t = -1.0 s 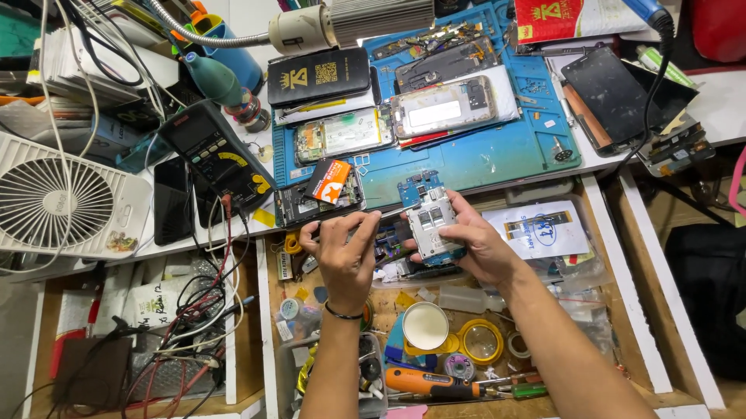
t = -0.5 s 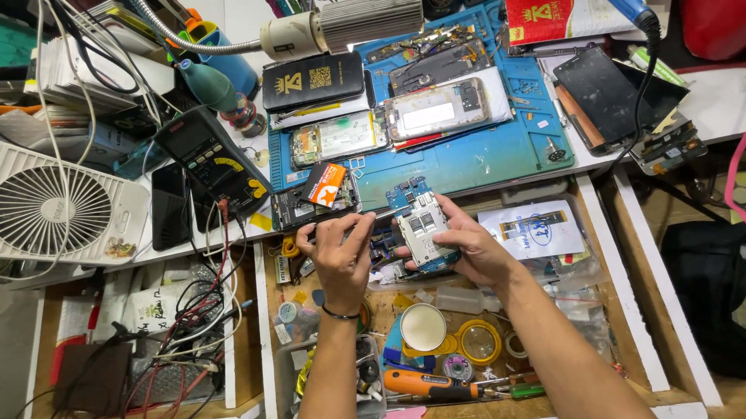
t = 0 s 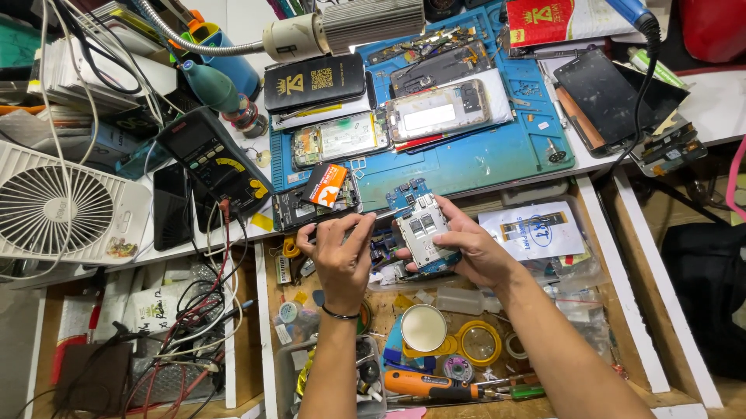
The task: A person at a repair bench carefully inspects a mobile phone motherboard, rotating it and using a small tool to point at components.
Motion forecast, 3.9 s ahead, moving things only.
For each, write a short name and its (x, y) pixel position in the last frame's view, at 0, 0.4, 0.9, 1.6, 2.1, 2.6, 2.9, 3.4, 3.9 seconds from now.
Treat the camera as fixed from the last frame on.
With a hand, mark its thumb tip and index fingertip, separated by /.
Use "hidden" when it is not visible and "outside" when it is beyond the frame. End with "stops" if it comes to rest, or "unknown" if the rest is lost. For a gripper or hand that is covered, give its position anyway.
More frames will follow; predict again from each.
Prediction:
right hand: (433, 239)/(417, 193) (435, 238)/(419, 192) (433, 240)/(419, 194) (433, 240)/(419, 195) (445, 239)/(436, 211) (461, 251)/(449, 199) (480, 238)/(447, 188) (484, 240)/(443, 178) (453, 250)/(446, 179)

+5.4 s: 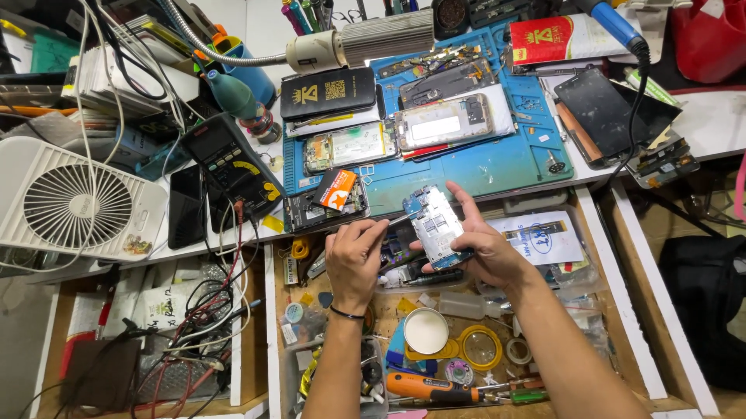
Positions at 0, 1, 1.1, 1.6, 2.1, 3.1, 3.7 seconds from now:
metal tweezers: (390, 222) (396, 233) (392, 231) (354, 240) (371, 245) (374, 241) (379, 249)
left hand: (380, 230)/(388, 226) (390, 241)/(397, 235) (384, 246)/(391, 238) (361, 247)/(357, 230) (393, 235)/(393, 229) (388, 234)/(392, 231) (395, 237)/(400, 235)
right hand: (452, 247)/(450, 182) (452, 246)/(453, 182) (453, 245)/(452, 181) (450, 245)/(451, 182) (444, 252)/(440, 186) (450, 249)/(444, 184) (442, 258)/(435, 190)

